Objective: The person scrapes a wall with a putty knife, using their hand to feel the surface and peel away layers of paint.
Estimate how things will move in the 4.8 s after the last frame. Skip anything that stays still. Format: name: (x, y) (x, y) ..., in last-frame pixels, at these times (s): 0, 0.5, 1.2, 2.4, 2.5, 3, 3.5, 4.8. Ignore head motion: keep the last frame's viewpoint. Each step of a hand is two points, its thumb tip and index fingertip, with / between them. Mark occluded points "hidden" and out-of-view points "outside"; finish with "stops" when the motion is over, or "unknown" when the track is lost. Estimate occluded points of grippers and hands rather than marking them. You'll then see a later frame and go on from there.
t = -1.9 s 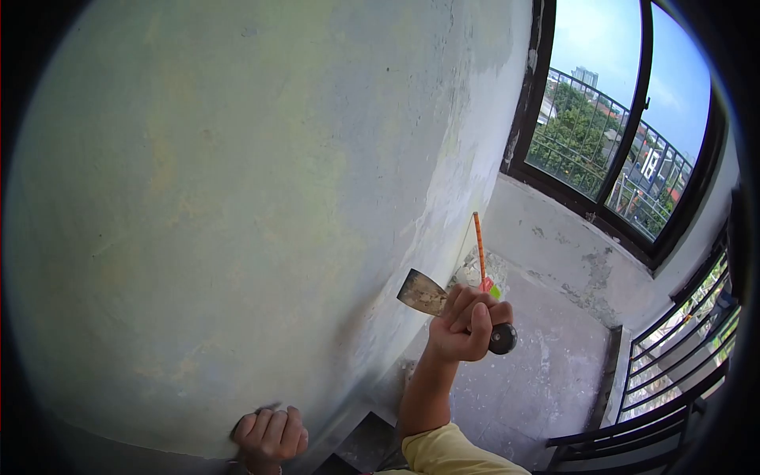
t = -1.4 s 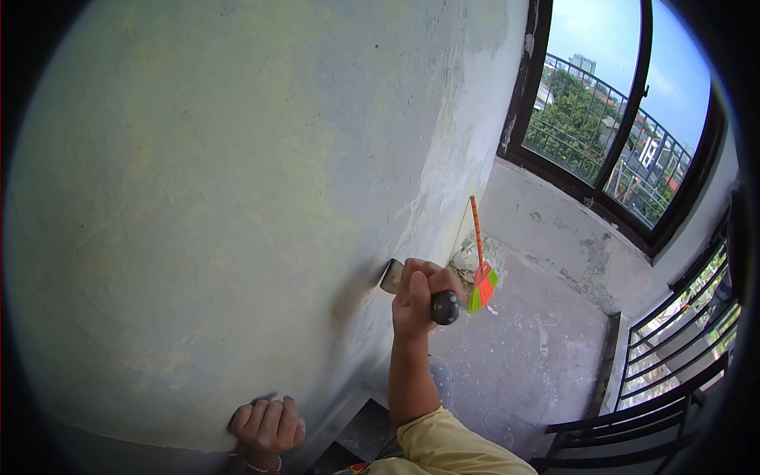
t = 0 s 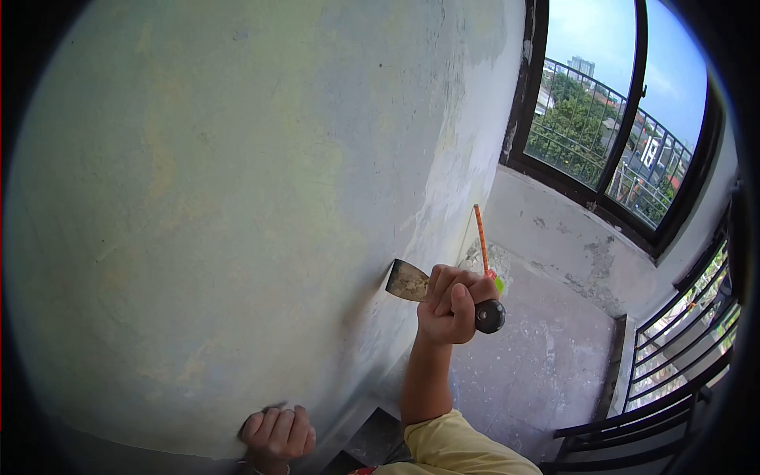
putty knife with black handle: (439, 293) (448, 326) (479, 317) (411, 274) (459, 291) (414, 268) (437, 308) (395, 331)
left hand: (299, 422)/(295, 415) (301, 425)/(295, 414) (270, 452)/(266, 451) (222, 368)/(229, 352) (224, 367)/(233, 352) (222, 369)/(233, 352) (222, 369)/(233, 351) (233, 355)/(241, 345)
right hand: (460, 285)/(464, 305) (491, 305)/(488, 334) (521, 280)/(519, 321) (421, 233)/(430, 261) (508, 255)/(508, 288) (407, 235)/(415, 259) (467, 283)/(472, 311) (376, 364)/(401, 372)

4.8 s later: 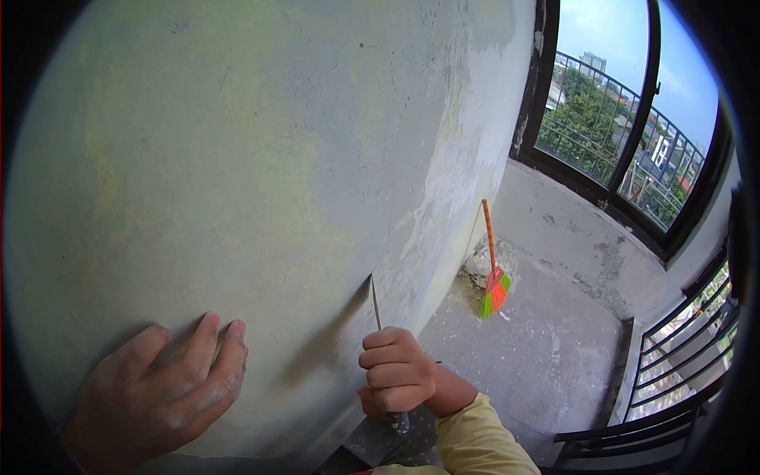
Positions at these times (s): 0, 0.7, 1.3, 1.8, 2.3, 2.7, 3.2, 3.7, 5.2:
putty knife with black handle: (382, 341) (393, 343) (409, 334) (427, 361) (407, 326) (434, 339) (398, 293) (398, 287) (454, 365)
left hand: (205, 364)/(214, 354) (213, 368)/(224, 360) (207, 369)/(213, 360) (198, 377)/(208, 360) (201, 378)/(210, 359) stops
right hand: (361, 376)/(387, 386) (375, 371)/(404, 382) (412, 351)/(435, 357) (443, 370)/(463, 377) (411, 319)/(431, 332) (456, 331)/(472, 343) (406, 263)/(425, 282) (405, 254)/(424, 274) (469, 397)/(486, 399)

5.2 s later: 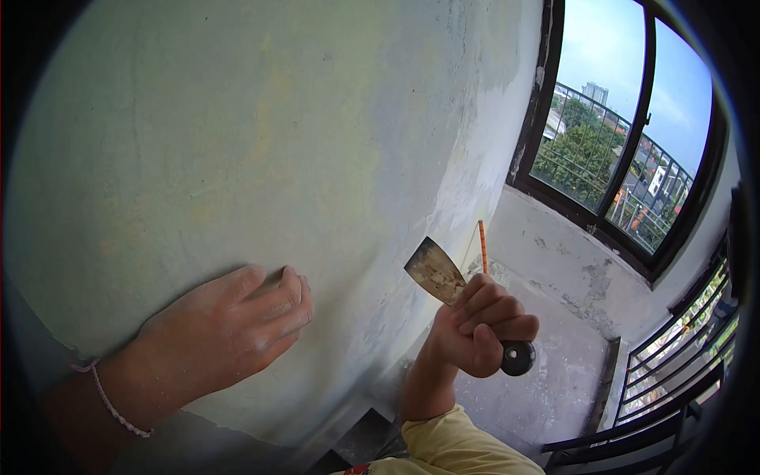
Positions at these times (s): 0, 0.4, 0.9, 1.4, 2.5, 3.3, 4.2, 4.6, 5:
putty knife with black handle: (468, 304) (455, 305) (422, 267) (448, 288) (448, 285) (482, 409) outside outside (539, 372)
left hand: (268, 323)/(275, 305) (267, 323)/(275, 304) (267, 318)/(274, 301) (271, 318)/(276, 305) (269, 320)/(273, 309) (371, 293)/(398, 254) (361, 322)/(382, 299) (373, 323)/(395, 301) (383, 286)/(407, 254)
right hand: (481, 325)/(491, 333) (457, 323)/(478, 332) (404, 258)/(413, 261) (454, 294)/(470, 301) (463, 292)/(479, 296) (495, 393)/(501, 398) (552, 472)/outside (564, 454)/(565, 459) (518, 367)/(534, 376)

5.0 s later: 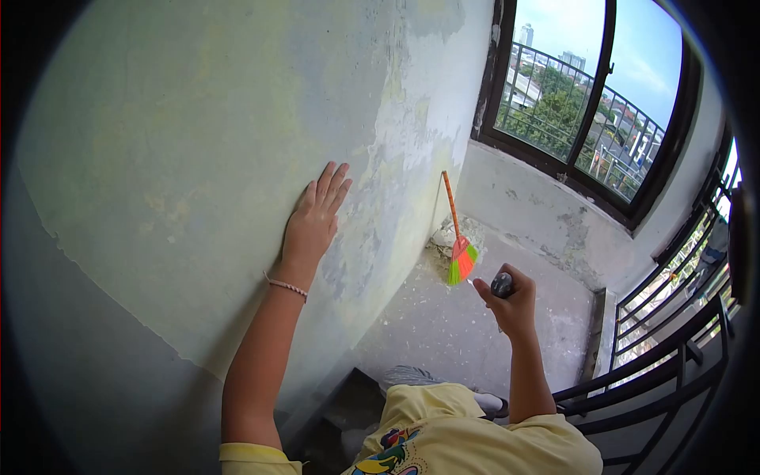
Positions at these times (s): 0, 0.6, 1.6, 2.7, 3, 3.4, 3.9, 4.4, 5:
putty knife with black handle: (500, 289) (375, 217) (380, 231) (394, 237) (391, 236) (368, 220) (388, 229) (408, 191) (459, 132)
left hand: (330, 213)/(349, 179) (336, 208)/(329, 181) (332, 214)/(329, 191) (321, 217)/(308, 199) (317, 214)/(306, 198) (321, 218)/(308, 202) (318, 217)/(309, 200) (322, 220)/(313, 191) (310, 195)/(326, 150)
right hand: (476, 283)/(496, 294) (368, 255)/(381, 248) (385, 278)/(391, 267) (387, 265)/(397, 254) (401, 279)/(402, 270) (373, 273)/(380, 263) (384, 271)/(394, 258) (391, 211)/(407, 206) (514, 127)/(489, 121)

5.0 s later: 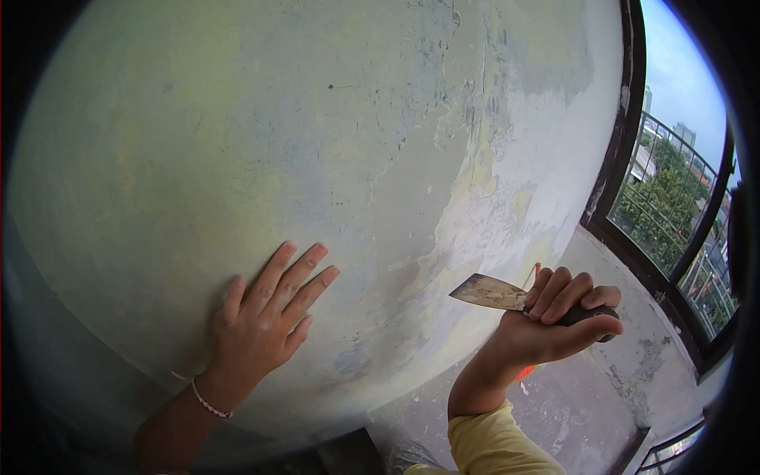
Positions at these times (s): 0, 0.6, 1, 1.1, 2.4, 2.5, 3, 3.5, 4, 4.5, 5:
putty knife with black handle: (534, 304) (470, 233) (463, 249) (458, 246) (485, 281) (442, 252) (451, 270) (477, 276) (468, 271) (446, 261) (474, 275)
left hand: (303, 316)/(331, 269) (223, 286)/(264, 259) (223, 312)/(250, 297) (221, 318)/(245, 304) (217, 309)/(241, 302) (215, 309)/(240, 302) (215, 310)/(238, 301) (219, 311)/(242, 302) (218, 312)/(241, 302) (220, 314)/(235, 303) (219, 313)/(234, 305)
right hand: (620, 333)/(592, 291) (478, 205)/(525, 181) (517, 201)/(539, 226) (498, 196)/(524, 222) (559, 239)/(601, 295) (488, 201)/(524, 229) (496, 226)/(525, 245) (543, 239)/(576, 273) (538, 242)/(567, 286) (492, 218)/(522, 237) (549, 238)/(583, 283)

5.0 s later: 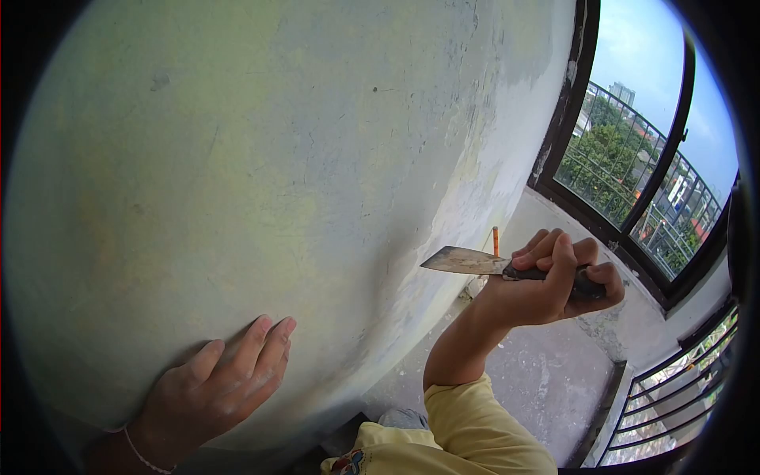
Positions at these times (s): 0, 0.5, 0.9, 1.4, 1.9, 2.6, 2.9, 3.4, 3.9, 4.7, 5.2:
putty knife with black handle: (509, 268) (474, 253) (474, 255) (525, 289) (467, 264) (421, 285) (451, 278) (440, 276) (477, 285) (492, 288) (457, 280)
right hand: (568, 235)/(594, 266) (519, 216)/(550, 237) (521, 221)/(556, 245) (579, 262)/(605, 293) (505, 227)/(537, 252) (417, 250)/(443, 286) (487, 242)/(518, 271) (470, 235)/(490, 262) (540, 259)/(562, 291) (553, 270)/(568, 307) (513, 248)/(536, 275)

